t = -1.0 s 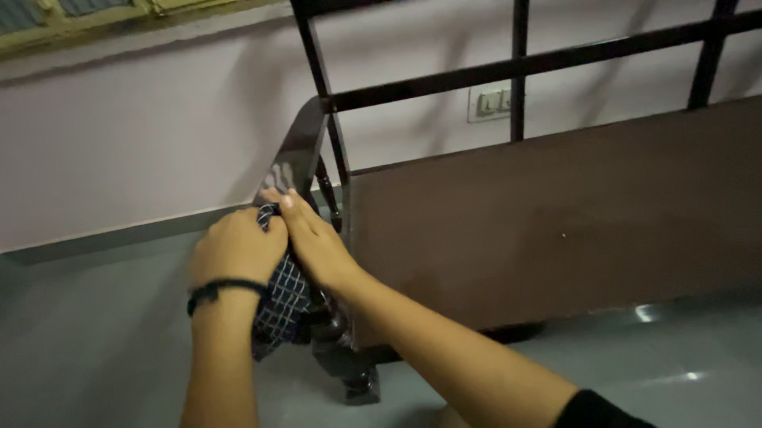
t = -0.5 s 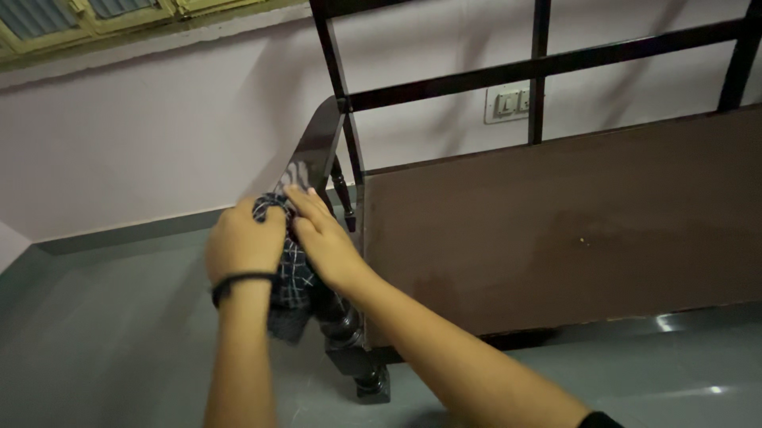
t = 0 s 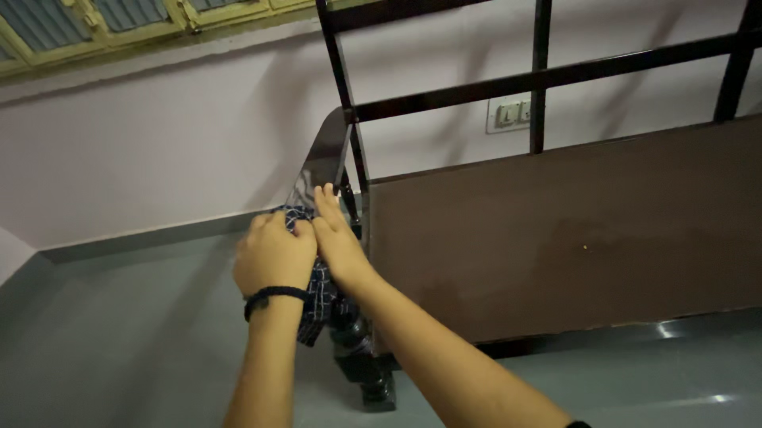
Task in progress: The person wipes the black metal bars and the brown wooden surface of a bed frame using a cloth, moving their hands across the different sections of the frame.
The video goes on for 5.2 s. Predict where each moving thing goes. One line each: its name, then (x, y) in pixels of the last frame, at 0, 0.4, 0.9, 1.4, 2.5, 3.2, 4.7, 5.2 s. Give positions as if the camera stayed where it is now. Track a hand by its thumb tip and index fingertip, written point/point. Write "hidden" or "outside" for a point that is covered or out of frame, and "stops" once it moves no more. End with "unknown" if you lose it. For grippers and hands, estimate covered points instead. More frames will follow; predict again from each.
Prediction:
dark blue checkered cloth: (312, 273) (303, 285) (301, 240) (433, 173) (555, 205) (533, 202) (563, 195) (580, 198)
left hand: (297, 226)/(285, 219) (310, 213)/(303, 206) (339, 179)/(340, 172) (435, 126)/(422, 104) (487, 162)/(496, 155) (491, 166)/(495, 156) stops
right hand: (319, 222)/(318, 192) (325, 218)/(330, 189) (353, 177)/(348, 168) (448, 115)/(432, 114) (546, 197)/(557, 181) (531, 195)/(521, 177) (555, 190)/(544, 174) (553, 187)/(552, 180)

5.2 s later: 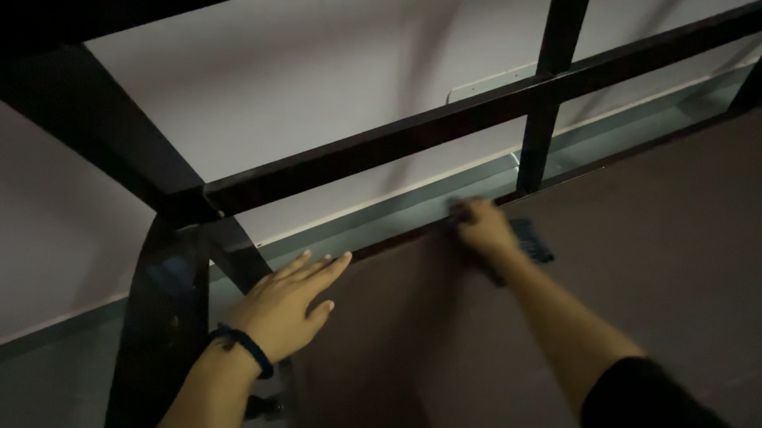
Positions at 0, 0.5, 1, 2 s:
dark blue checkered cloth: (502, 243) (512, 245) (471, 256) (434, 293)
right hand: (464, 225)/(463, 205) (500, 226)/(492, 198) (447, 253)/(451, 227) (415, 265)/(415, 247)

